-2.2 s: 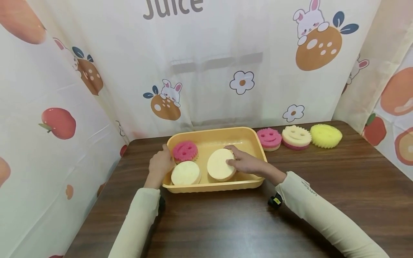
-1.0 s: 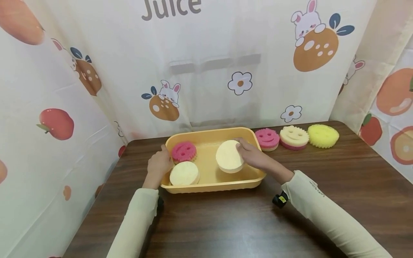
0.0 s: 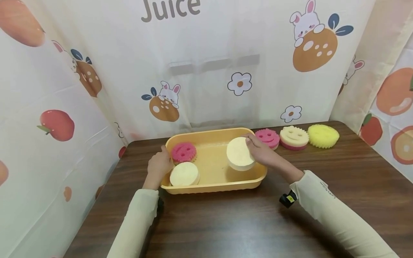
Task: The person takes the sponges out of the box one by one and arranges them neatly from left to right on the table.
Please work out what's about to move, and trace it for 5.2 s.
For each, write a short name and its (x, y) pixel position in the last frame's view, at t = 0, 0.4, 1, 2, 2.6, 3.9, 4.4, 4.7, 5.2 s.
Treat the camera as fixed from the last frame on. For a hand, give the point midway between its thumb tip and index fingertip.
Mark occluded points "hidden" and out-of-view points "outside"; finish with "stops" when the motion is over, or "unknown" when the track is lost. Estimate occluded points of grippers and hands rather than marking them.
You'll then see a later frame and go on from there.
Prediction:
round cream sponge: (240, 153) (245, 153) (253, 152) (265, 152) (268, 154) (279, 155) (281, 157) (280, 159) (278, 161)
right hand: (244, 139) (250, 138) (257, 136) (270, 137) (273, 138) (287, 140) (288, 143) (286, 145) (284, 147)

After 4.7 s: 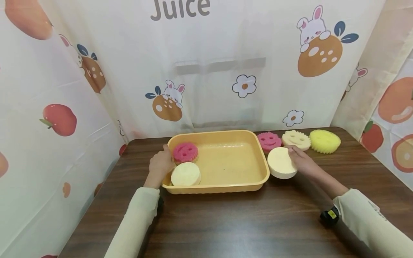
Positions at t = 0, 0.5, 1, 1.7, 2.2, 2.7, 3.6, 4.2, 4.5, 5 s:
right hand: (288, 148) (287, 151) (284, 153) (284, 155) (282, 158) (284, 154) (279, 137) (258, 120) (247, 118) (239, 112)

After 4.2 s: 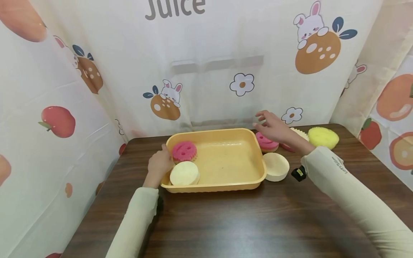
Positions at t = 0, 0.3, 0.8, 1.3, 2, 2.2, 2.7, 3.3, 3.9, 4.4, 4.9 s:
right hand: (255, 120) (245, 118) (236, 111) (232, 110) (225, 112) (223, 114) (215, 117) (207, 125) (201, 130) (200, 134) (197, 138)

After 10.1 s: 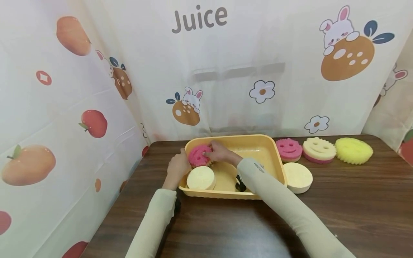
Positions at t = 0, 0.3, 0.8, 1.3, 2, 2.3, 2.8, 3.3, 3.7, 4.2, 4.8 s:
pink and yellow smiley sponge: (201, 156) (201, 155) (203, 153) (205, 150) (212, 147) (215, 146) (223, 142) (233, 137) (240, 137) (252, 136) (264, 136)
right hand: (205, 152) (206, 150) (208, 146) (210, 143) (217, 139) (220, 137) (229, 132) (241, 129) (248, 128) (260, 126) (272, 126)

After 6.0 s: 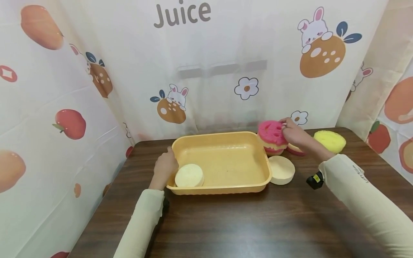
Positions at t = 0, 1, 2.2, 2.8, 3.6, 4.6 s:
pink and yellow smiley sponge: (273, 135) (293, 139) hidden (311, 159) (310, 164) (309, 164)
right hand: (282, 124) (303, 129) unknown

